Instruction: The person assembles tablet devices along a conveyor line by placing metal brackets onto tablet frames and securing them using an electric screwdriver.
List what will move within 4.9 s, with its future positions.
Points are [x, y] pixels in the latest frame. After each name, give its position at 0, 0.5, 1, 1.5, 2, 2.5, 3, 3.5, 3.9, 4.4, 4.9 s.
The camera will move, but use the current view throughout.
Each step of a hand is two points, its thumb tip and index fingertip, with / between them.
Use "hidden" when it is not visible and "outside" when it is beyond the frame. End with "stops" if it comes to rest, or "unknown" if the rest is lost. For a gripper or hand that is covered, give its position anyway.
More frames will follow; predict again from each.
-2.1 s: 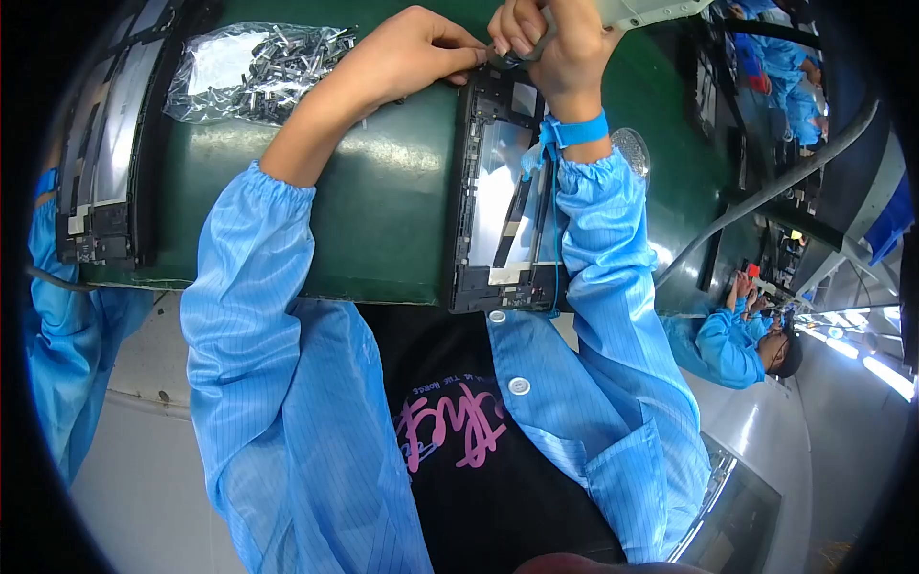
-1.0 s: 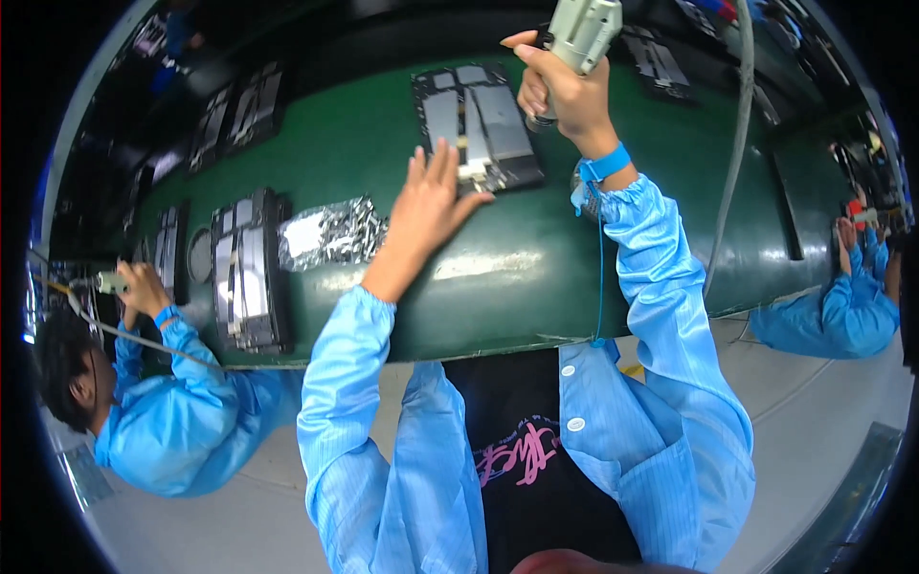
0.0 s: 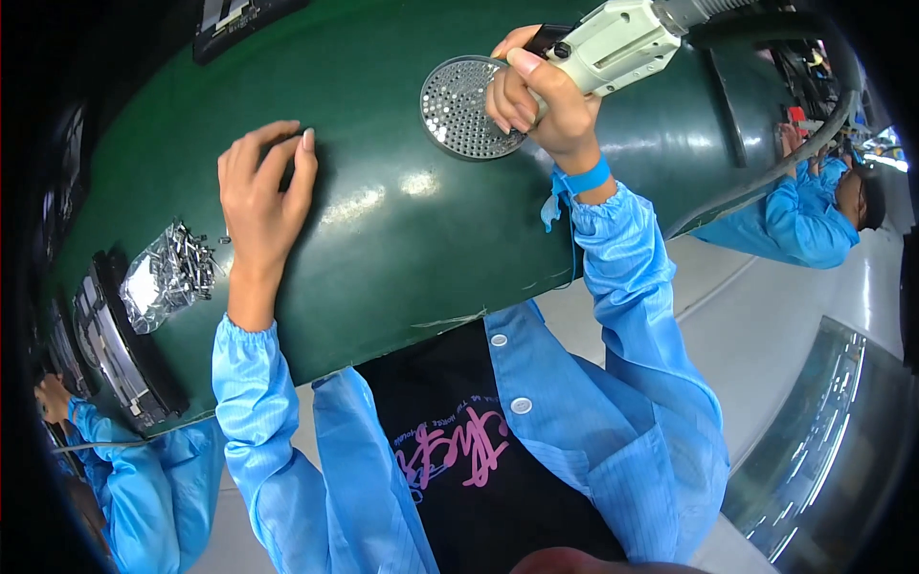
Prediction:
pale green electric screwdriver: [603, 57] [601, 59] [603, 63] [593, 59] [601, 45] [566, 61] [583, 42] [596, 44] [594, 44] [591, 43] [584, 45]
black tablet frame with silver panels: hidden hidden hidden hidden hidden outside outside [358, 234] stops
small metal bracket: [224, 238] [224, 238] [224, 238] [224, 238] [224, 238] [224, 238] [224, 238] [224, 238] [224, 222] [260, 148] [268, 150]
left hand: [307, 142]/[302, 140] [310, 143]/[303, 144] [309, 141]/[303, 143] [310, 140]/[303, 141] [303, 99]/[298, 90] outside outside [322, 287]/[296, 285] [216, 233]/[211, 225] [248, 155]/[250, 155] [259, 151]/[261, 153]
right hand: [527, 59]/[499, 55] [534, 58]/[505, 52] [534, 62]/[504, 55] [508, 61]/[487, 47] [521, 43]/[503, 27] [502, 61]/[491, 38] [506, 45]/[500, 27] [528, 44]/[504, 26] unknown

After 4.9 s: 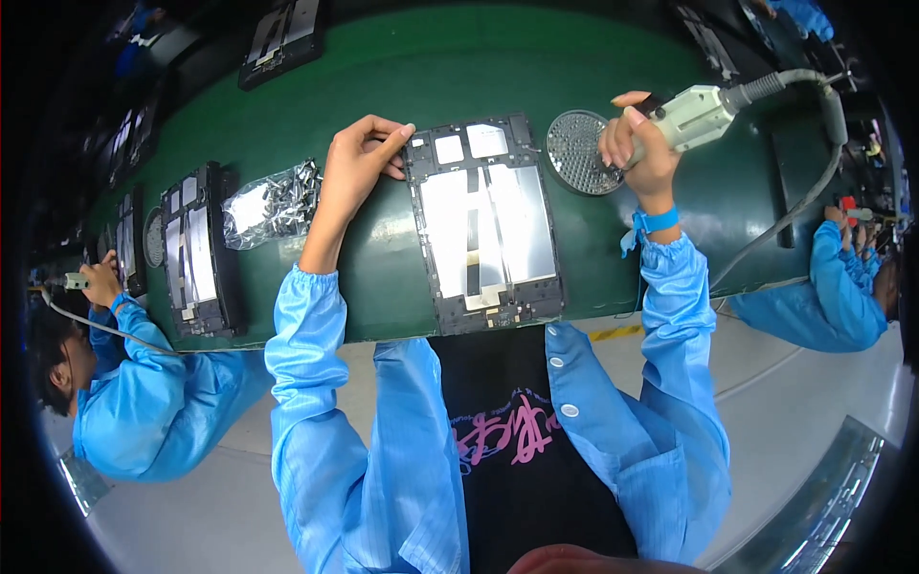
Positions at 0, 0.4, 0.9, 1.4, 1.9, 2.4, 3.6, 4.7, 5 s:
pale green electric screwdriver: [679, 123] [513, 23] [451, 38] [453, 42] [429, 39] [433, 40] [656, 27] [687, 124] [684, 124]
black tablet frame with silver panels: [482, 225] [482, 225] [482, 225] [482, 225] [482, 225] [482, 225] [441, 40] stops
left hand: [411, 130]/[407, 133] [415, 134]/[420, 134] [415, 133]/[424, 131] [417, 135]/[426, 132] [417, 132]/[426, 130] [417, 131]/[426, 131] [431, 88]/[410, 54] [464, 133]/[463, 115] [463, 132]/[463, 115]
right hand: [632, 112]/[618, 101] [448, 44]/[440, 51] [409, 56]/[390, 65] [415, 56]/[391, 67] [385, 61]/[384, 71] [386, 66]/[388, 76] [604, 4]/[597, 6] [641, 111]/[622, 100] [636, 109]/[619, 103]

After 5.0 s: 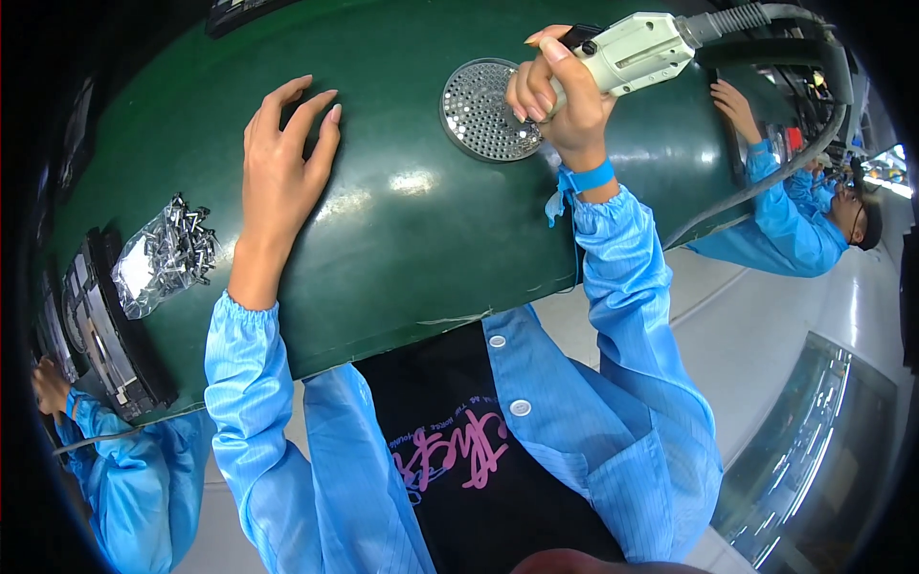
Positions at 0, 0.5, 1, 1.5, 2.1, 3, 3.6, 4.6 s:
pale green electric screwdriver: [626, 60] [627, 59] [625, 58] [620, 52] [642, 49] stops
black tablet frame with silver panels: hidden hidden hidden hidden outside [329, 34] [362, 244] [362, 244]
left hand: [333, 115]/[330, 93] [335, 116]/[332, 94] [334, 116]/[331, 94] [333, 119]/[330, 97] outside [272, 27]/[264, 39] [200, 216]/[184, 215] [239, 134]/[244, 124]
right hand: [557, 46]/[533, 41] [561, 46]/[538, 41] [556, 42]/[540, 37] [545, 41]/[522, 31] [557, 32]/[547, 6] [571, 34]/[565, 17] [585, 37]/[563, 9] [574, 43]/[550, 12]

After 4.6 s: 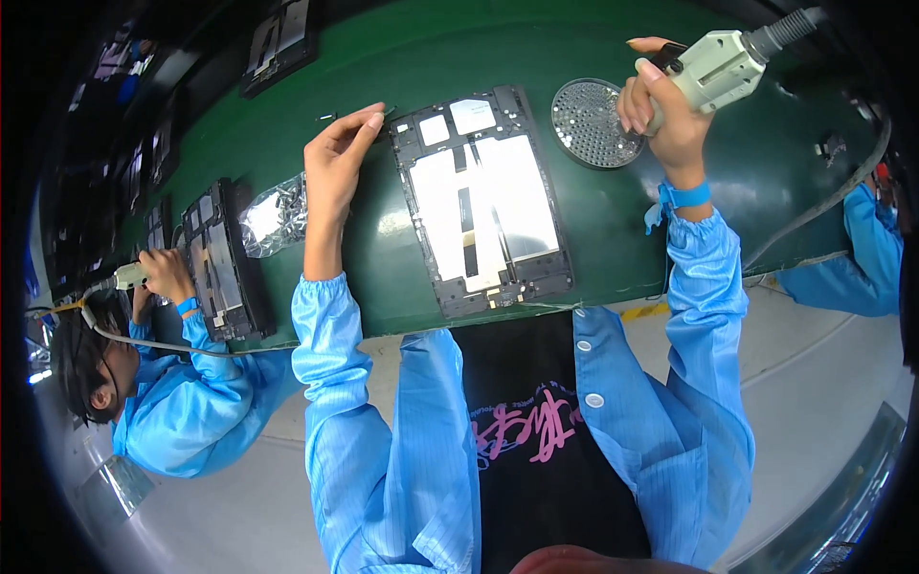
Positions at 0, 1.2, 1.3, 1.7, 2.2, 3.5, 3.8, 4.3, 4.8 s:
pale green electric screwdriver: [708, 76] [514, 7] [486, 10] [419, 37] [414, 46] [403, 48] [397, 56] [475, 26] [740, 38]
black tablet frame with silver panels: [481, 201] [481, 201] [481, 201] [481, 201] [481, 201] [481, 201] [481, 201] [469, 171] outside
small metal bracket: [389, 110] [435, 135] [434, 134] [428, 137] [426, 137] [427, 136] hidden hidden hidden
left hand: [380, 122]/[383, 115] [418, 141]/[425, 134] [419, 141]/[426, 135] [413, 141]/[424, 136] [415, 143]/[422, 135] [414, 143]/[422, 133] [379, 140]/[380, 134] [492, 275]/[459, 206] [419, 23]/[397, 5]
right hand: [651, 68]/[630, 41] [454, 34]/[434, 42] [427, 39]/[410, 49] [376, 72]/[360, 79] [374, 73]/[361, 81] [357, 85]/[369, 96] [346, 93]/[358, 103] [390, 14]/[396, 16] [689, 18]/[668, 4]

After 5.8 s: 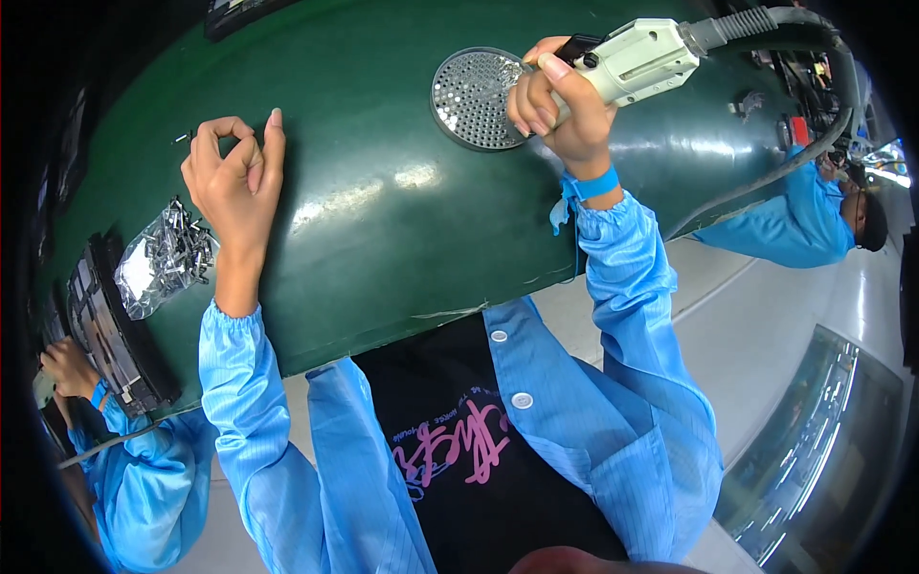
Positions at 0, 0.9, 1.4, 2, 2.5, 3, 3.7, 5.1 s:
pale green electric screwdriver: [629, 67] [650, 64] [642, 61] [643, 74] [650, 82] [646, 83] [638, 89] [624, 61]
left hand: [278, 120]/[250, 180] [415, 156]/[445, 162] [422, 163]/[446, 172] [420, 166]/[446, 167] [416, 170]/[441, 171] [416, 172]/[436, 175] [417, 172]/[440, 172] [113, 298]/[109, 300]
right hand: [560, 63]/[532, 54] [539, 50]/[467, 32] [513, 53]/[447, 40] [518, 60]/[451, 40] [524, 67]/[450, 48] [523, 67]/[452, 46] [512, 76]/[448, 55] [535, 61]/[502, 42]

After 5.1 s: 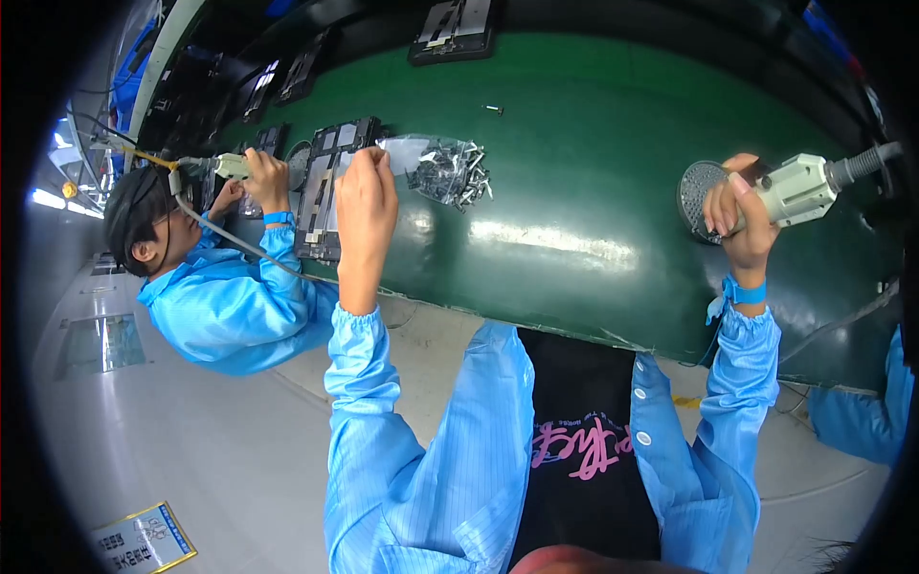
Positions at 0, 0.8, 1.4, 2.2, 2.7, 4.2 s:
pale green electric screwdriver: [785, 194] [786, 188] [764, 193] [761, 199] [783, 183] [781, 198]
clear plastic bag: [431, 166] [424, 111] hidden hidden hidden hidden
left hand: [387, 163]/[381, 161] [345, 163]/[308, 109] unknown
right hand: [741, 180]/[727, 162] [732, 175]/[724, 166] [718, 183]/[721, 171] [716, 192]/[717, 180] [736, 170]/[726, 154] [737, 185]/[732, 171]

